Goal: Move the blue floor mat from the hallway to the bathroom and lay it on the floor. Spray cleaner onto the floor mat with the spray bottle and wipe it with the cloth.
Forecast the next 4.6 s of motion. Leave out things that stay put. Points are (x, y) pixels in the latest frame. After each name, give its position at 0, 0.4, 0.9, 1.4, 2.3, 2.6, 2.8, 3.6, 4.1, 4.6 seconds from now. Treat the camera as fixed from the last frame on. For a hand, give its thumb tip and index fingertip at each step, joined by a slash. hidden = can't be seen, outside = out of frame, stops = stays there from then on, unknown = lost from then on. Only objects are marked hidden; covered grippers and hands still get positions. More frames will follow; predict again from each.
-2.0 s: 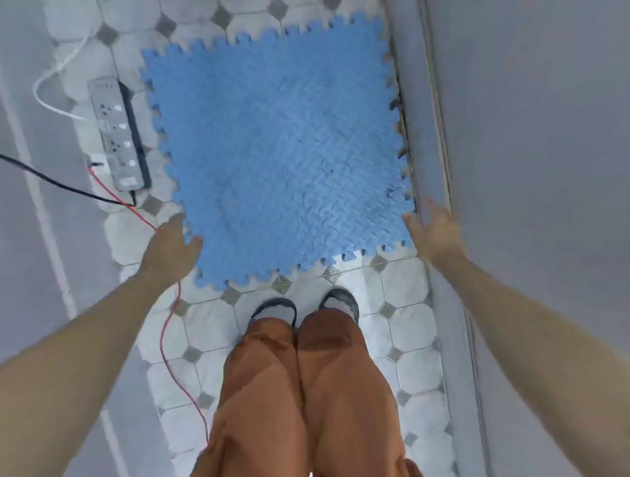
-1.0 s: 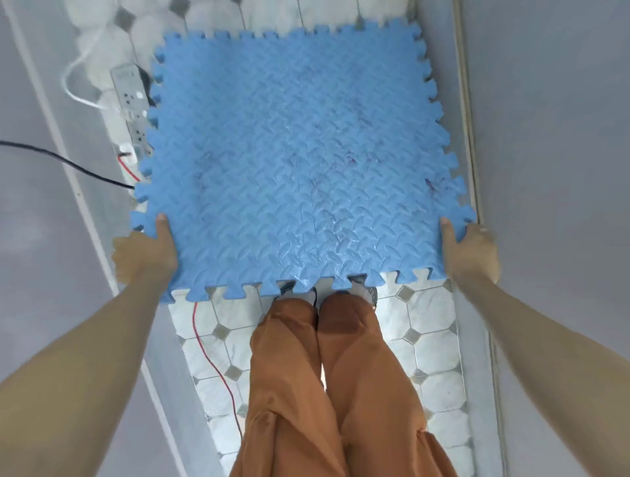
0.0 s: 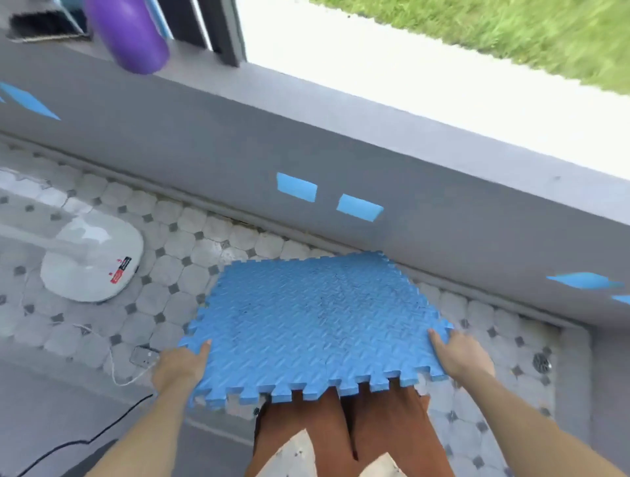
blue foam floor mat: (315, 320) (427, 360) (542, 442) (565, 442) (488, 397) (496, 398) (485, 392) stops
left hand: (206, 338)/(190, 372) (342, 303)/(312, 302) (501, 350)/(469, 316) (564, 366)/(547, 328) (462, 338)/(460, 317) (472, 342)/(474, 326) (529, 373)/(538, 361) outside outside outside
right hand: (432, 329)/(449, 338) (559, 469)/outside outside outside (443, 449)/(430, 458) (457, 451)/(445, 464) (521, 476)/outside outside outside outside

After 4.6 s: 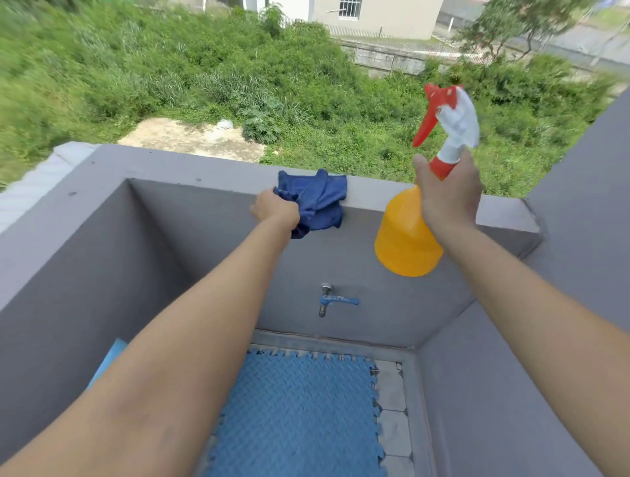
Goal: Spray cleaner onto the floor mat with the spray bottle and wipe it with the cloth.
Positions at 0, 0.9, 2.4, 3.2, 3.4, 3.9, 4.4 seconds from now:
dark blue cloth: (313, 201) (264, 406) (232, 437) (254, 443) (254, 441) (253, 439) (243, 443)
orange spray bottle: (418, 211) (328, 416) outside outside outside outside outside
left hand: (285, 207)/(288, 201) (259, 394)/(258, 382) (227, 441)/(229, 437) (252, 457)/(260, 432) (253, 457)/(256, 432) (251, 457)/(259, 431) (237, 460)/(249, 433)
right hand: (418, 155)/(434, 157) (314, 397)/(324, 404) (277, 444)/(282, 452) (334, 453)/(335, 463) (334, 455)/(334, 465) (348, 463)/(346, 473) outside

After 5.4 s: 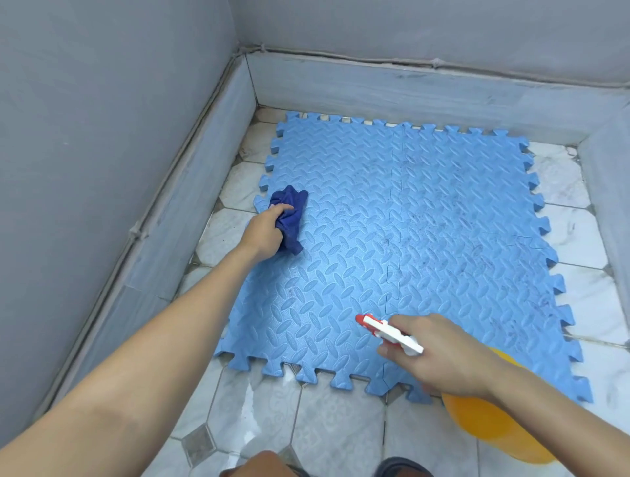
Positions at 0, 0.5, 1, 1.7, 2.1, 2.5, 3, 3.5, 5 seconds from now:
dark blue cloth: (287, 216) (290, 216) (336, 228) (348, 226) (348, 228) (351, 231) (357, 241) (357, 241) (339, 211)
orange spray bottle: (477, 393) (494, 386) outside (619, 429) outside (594, 473) outside outside hidden
left hand: (270, 229)/(290, 208) (286, 238)/(292, 208) (346, 248)/(351, 221) (353, 251)/(362, 220) (357, 253)/(363, 223) (353, 247)/(365, 221) (580, 311)/(618, 273) (599, 354)/outside (360, 227)/(347, 200)
right hand: (376, 342)/(395, 346) (424, 285)/(430, 289) (528, 365)/(533, 381) (598, 301)/(598, 313) (579, 350)/(583, 362) (569, 348)/(568, 358) outside outside (430, 215)/(445, 197)

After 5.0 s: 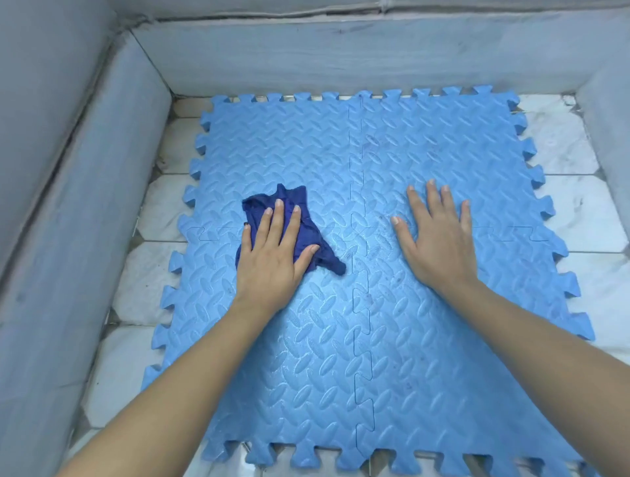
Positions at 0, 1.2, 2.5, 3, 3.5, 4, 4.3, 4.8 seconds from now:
dark blue cloth: (283, 228) (264, 212) (389, 128) (445, 117) (375, 139) (409, 270) (494, 246) (540, 242)
left hand: (312, 248)/(293, 211) (266, 229)/(255, 199) (403, 133)/(390, 108) (447, 120)/(439, 95) (372, 162)/(369, 135) (418, 300)/(414, 259) (510, 274)/(516, 238) (550, 270)/(561, 237)
right hand: (399, 217)/(417, 188) (410, 214)/(417, 190) (455, 285)/(455, 255) (453, 285)/(453, 255) (457, 283)/(456, 254) (585, 379)/(607, 357) (578, 386)/(609, 364) (579, 388)/(611, 368)

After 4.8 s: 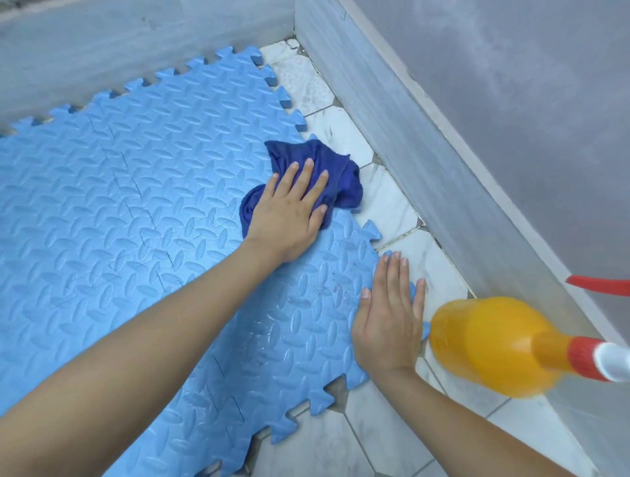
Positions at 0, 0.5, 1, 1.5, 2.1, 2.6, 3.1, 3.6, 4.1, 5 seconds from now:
dark blue cloth: (305, 185) (278, 201) (268, 309) (292, 281) outside (32, 471) (205, 341) (147, 331) (28, 342) hidden
left hand: (320, 206)/(319, 172) (300, 208)/(294, 175) (282, 333)/(285, 292) (305, 296)/(312, 259) (32, 432)/(18, 390) (124, 404)/(116, 355) (263, 303)/(259, 260) (212, 297)/(210, 257) (130, 328)/(128, 295) outside
right hand: (373, 290)/(390, 259) (371, 290)/(388, 259) (384, 287)/(384, 254) (400, 287)/(389, 254) (385, 299)/(379, 261) (350, 319)/(362, 281) (372, 317)/(358, 277) (376, 322)/(363, 276) (262, 286)/(251, 253) unknown

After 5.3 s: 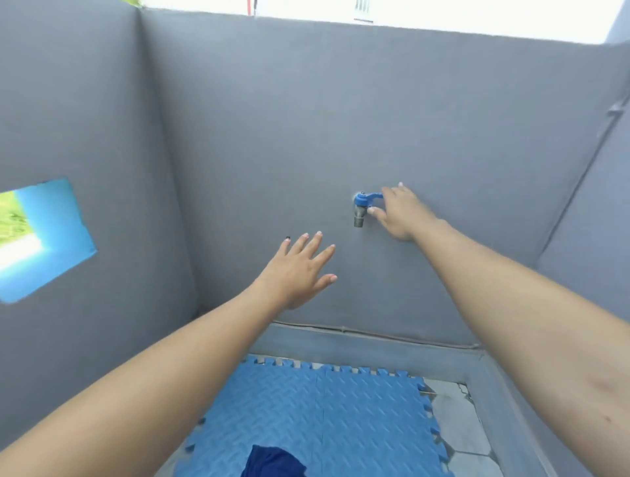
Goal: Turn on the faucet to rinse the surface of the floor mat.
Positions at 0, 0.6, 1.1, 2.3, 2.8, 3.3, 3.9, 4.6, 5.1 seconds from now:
dark blue cloth: (273, 463) (273, 463) (273, 463) (273, 463) (289, 400) (337, 384) (408, 404) (360, 429) outside
blue faucet lever handle: (373, 198) (368, 197) (368, 198) (385, 189) hidden hidden hidden hidden hidden
left hand: (334, 275)/(332, 242) (295, 296)/(291, 265) (299, 295)/(293, 263) (299, 447)/(281, 440) (279, 399)/(261, 384) (340, 401)/(334, 379) (429, 433)/(431, 414) (321, 461)/(316, 439) outside
right hand: (374, 203)/(387, 188) (370, 198)/(387, 196) (370, 199)/(387, 196) (374, 413)/(387, 390) outside/(409, 468) outside/(409, 464) outside/(413, 469) outside/(412, 467) outside/(410, 464)

